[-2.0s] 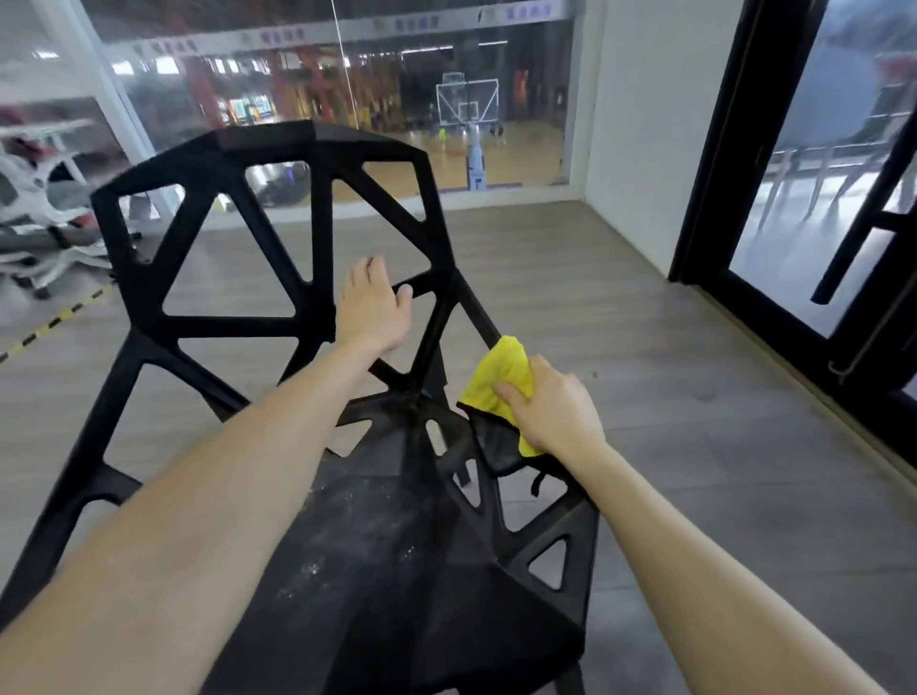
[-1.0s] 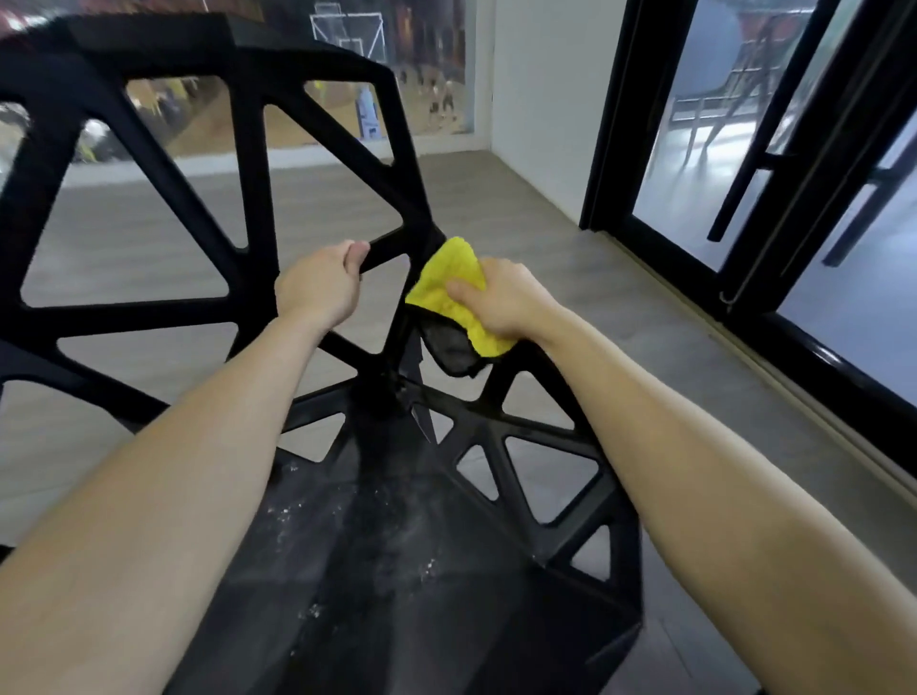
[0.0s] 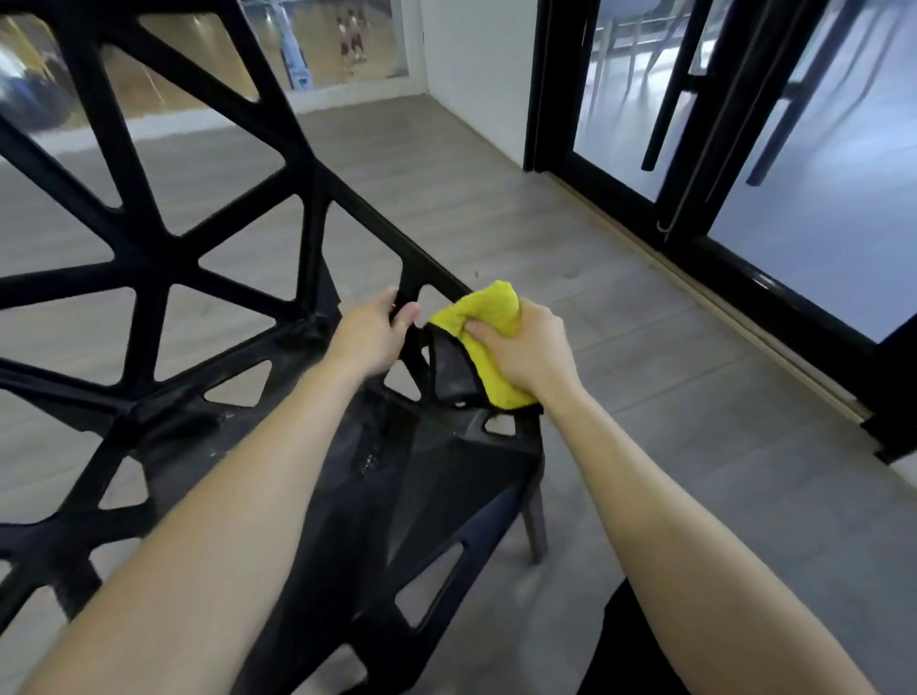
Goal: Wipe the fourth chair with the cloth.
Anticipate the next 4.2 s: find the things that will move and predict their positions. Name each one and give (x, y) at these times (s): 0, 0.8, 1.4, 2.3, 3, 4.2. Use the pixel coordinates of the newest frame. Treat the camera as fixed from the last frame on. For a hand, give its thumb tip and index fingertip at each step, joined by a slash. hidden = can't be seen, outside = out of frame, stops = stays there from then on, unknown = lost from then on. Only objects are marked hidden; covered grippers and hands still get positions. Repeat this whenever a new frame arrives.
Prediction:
yellow and grey cleaning cloth: (480, 344) (490, 396) (398, 340) (294, 226) (322, 347) (307, 354)
left hand: (413, 301)/(404, 312) (407, 317)/(396, 332) (189, 292)/(166, 230) (176, 309)/(171, 257) (191, 333)/(158, 242) (176, 314)/(153, 249)
right hand: (470, 317)/(489, 318) (476, 381)/(529, 371) (414, 388)/(379, 354) (289, 202)/(292, 219) (322, 335)/(319, 332) (305, 367)/(295, 367)

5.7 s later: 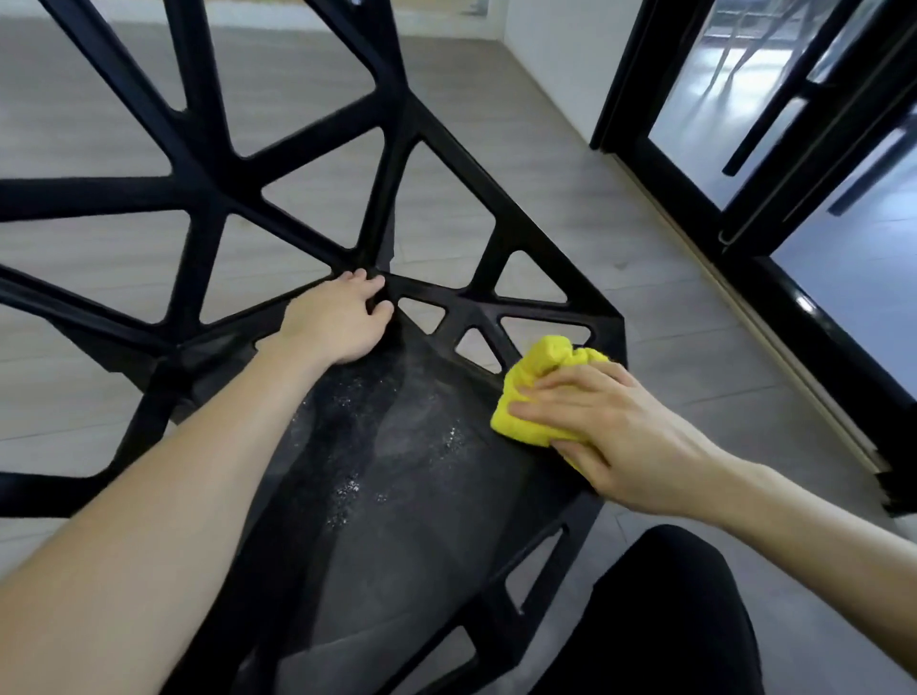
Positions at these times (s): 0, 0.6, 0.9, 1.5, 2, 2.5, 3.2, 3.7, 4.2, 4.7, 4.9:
yellow and grey cleaning cloth: (547, 390) (591, 339) (580, 379) (562, 424) (597, 356) (478, 299) (335, 258) (355, 208) (361, 304) (333, 331) (317, 324)
left hand: (388, 296)/(383, 270) (398, 298)/(387, 272) (491, 304)/(478, 267) (492, 295)/(500, 267) (491, 304)/(518, 269) (493, 250)/(485, 248) (356, 179)/(340, 133) (293, 196)/(274, 170) (185, 387)/(108, 421) (128, 374)/(63, 397) (109, 341)/(22, 400)
right hand: (555, 438)/(514, 407) (580, 353)/(555, 318) (579, 390)/(554, 353) (552, 459)/(523, 421) (604, 337)/(604, 320) (563, 235)/(529, 256) (336, 217)/(355, 200) (389, 179)/(344, 166) (334, 339)/(322, 298) (307, 365)/(289, 321) (277, 333)/(265, 299)

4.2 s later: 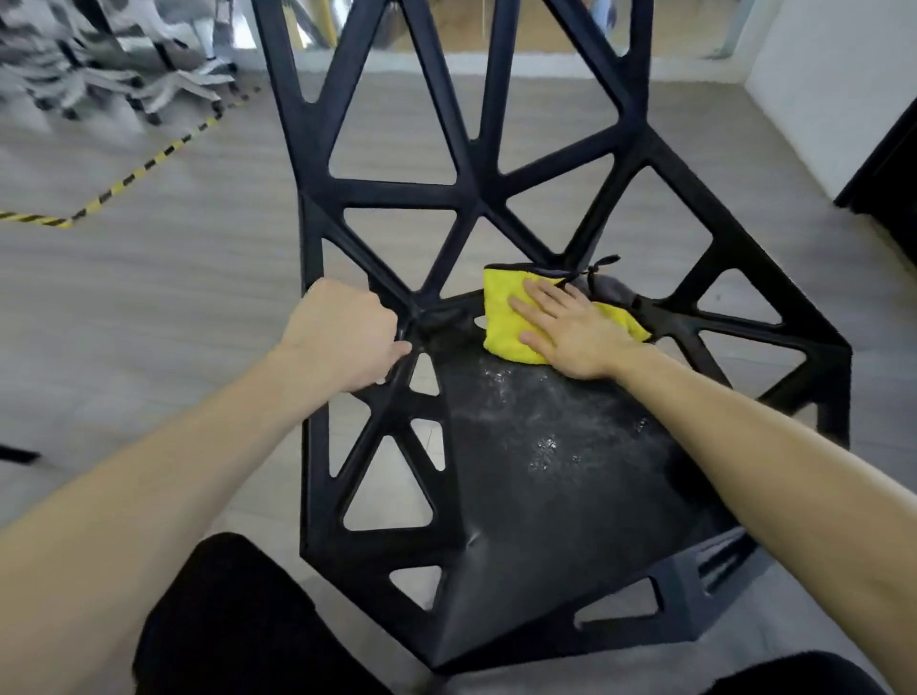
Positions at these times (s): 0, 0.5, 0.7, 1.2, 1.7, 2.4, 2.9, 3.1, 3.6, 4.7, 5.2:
yellow and grey cleaning cloth: (547, 312) (520, 329) (506, 321) (537, 293) (539, 281) (441, 294) (471, 301) (482, 295) (450, 291) (528, 310) (578, 370)
left hand: (413, 339)/(362, 349) (381, 320)/(340, 325) (377, 294)/(325, 319) (364, 285)/(317, 307) (354, 288)/(315, 311) (350, 301)/(317, 313) (351, 308)/(319, 316) (349, 307)/(318, 314) (338, 303)/(314, 309) (336, 266)/(310, 282) (331, 325)/(322, 324)
right hand: (519, 335)/(514, 301) (494, 350)/(485, 313) (476, 319)/(471, 292) (524, 294)/(526, 259) (546, 290)/(557, 265) (424, 315)/(414, 290) (451, 310)/(438, 288) (468, 307)/(450, 279) (438, 297)/(425, 261) (501, 304)/(494, 271) (557, 372)/(541, 330)

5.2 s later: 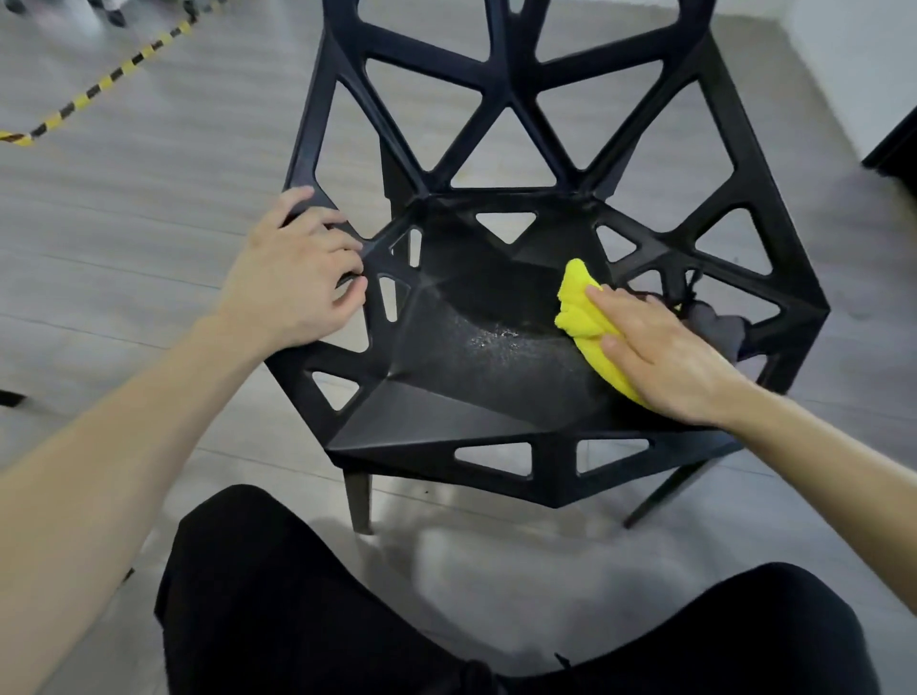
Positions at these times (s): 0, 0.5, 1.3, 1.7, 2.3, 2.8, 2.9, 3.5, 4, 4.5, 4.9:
yellow and grey cleaning cloth: (630, 332) (533, 249) (458, 321) (465, 348) (483, 402) (442, 391) (363, 376) (390, 388) (436, 278) (445, 235) (442, 268)
left hand: (360, 271)/(347, 269) (346, 267)/(344, 264) (313, 237)/(327, 237) (311, 264)/(320, 273) (315, 271)/(316, 284) (297, 291)/(313, 316) (290, 292)/(309, 315) (288, 287)/(314, 320) (321, 295)/(311, 332) (312, 271)/(306, 302) (309, 273)/(307, 308)
right hand: (607, 334)/(590, 287) (506, 250)/(499, 213) (426, 326)/(414, 272) (440, 332)/(450, 284) (431, 384)/(479, 344) (391, 405)/(442, 349) (304, 400)/(357, 344) (365, 384)/(398, 333) (406, 267)/(436, 235) (418, 224)/(444, 203) (409, 261)/(430, 224)

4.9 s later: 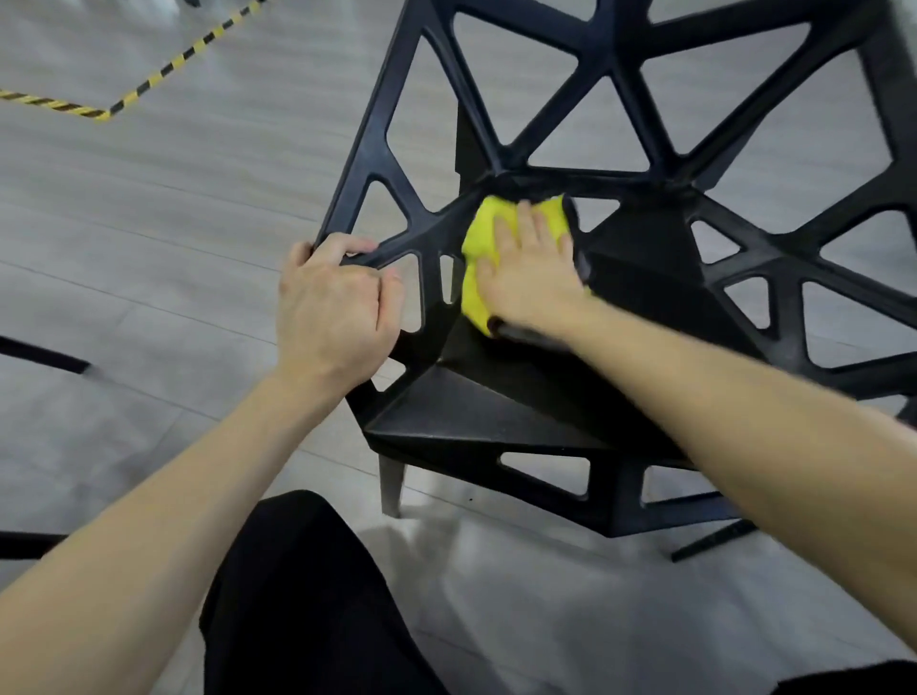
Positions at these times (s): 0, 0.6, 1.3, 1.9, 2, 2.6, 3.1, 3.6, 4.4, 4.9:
yellow and grey cleaning cloth: (516, 265) (521, 286) (510, 390) (416, 410) (466, 420) (721, 455) (779, 440) (704, 406) (639, 274) (685, 258)
left hand: (377, 265)/(371, 302) (374, 266)/(376, 298) (367, 260)/(383, 318) (351, 275)/(377, 324) (353, 276)/(374, 324) (375, 276)/(370, 305) (553, 317)/(543, 313) (531, 301)/(528, 289) (531, 313)/(528, 295) (541, 290)/(535, 262)
right hand: (481, 256)/(505, 216) (490, 281)/(495, 243) (475, 386)/(459, 333) (392, 457)/(362, 397) (445, 475)/(426, 410) (669, 454)/(693, 395) (728, 439)/(752, 384) (663, 373)/(660, 321) (605, 258)/(636, 225) (659, 234)/(687, 206)

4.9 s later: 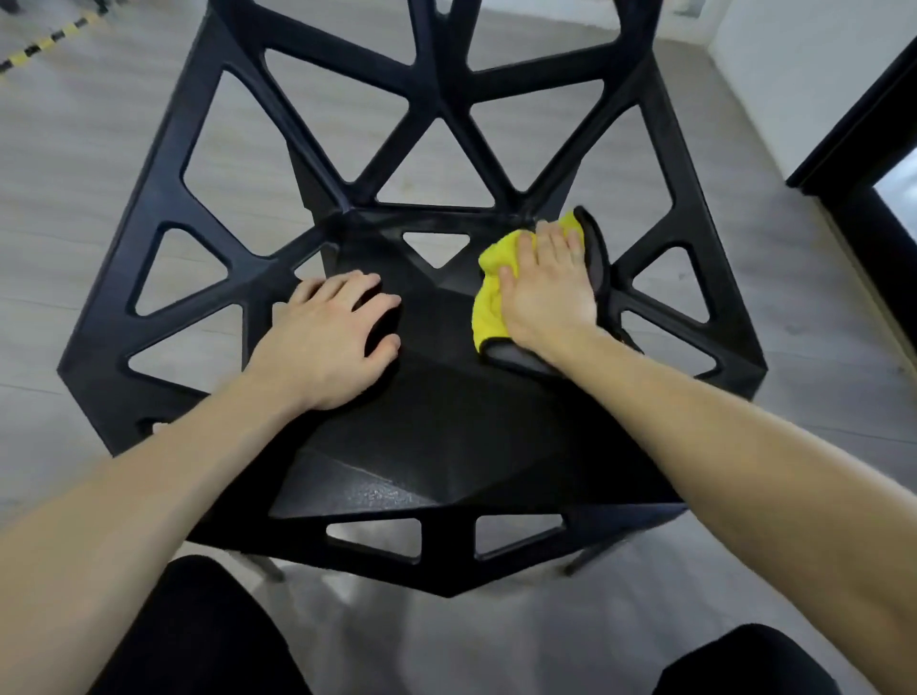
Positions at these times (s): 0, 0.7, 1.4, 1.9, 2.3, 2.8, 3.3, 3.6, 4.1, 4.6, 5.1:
yellow and grey cleaning cloth: (533, 287) (471, 259) (526, 280) (497, 265) (529, 359) (481, 263) (388, 305) (339, 342) (443, 369) (601, 417) (683, 410)
left hand: (392, 332)/(391, 301) (395, 333)/(389, 303) (397, 333)/(390, 300) (399, 334)/(395, 300) (401, 333)/(395, 299) (225, 332)/(219, 318) (229, 348)/(213, 349) (222, 345)/(209, 342) (231, 355)/(212, 362) (348, 369)/(330, 364) (368, 401)/(366, 391)
right hand: (505, 266)/(530, 238) (439, 260)/(475, 226) (506, 278)/(525, 242) (478, 265)/(504, 236) (501, 368)/(505, 320) (462, 256)/(490, 224) (359, 308)/(370, 262) (297, 340)/(328, 283) (401, 369)/(432, 318) (564, 419)/(578, 375) (660, 407)/(669, 360)

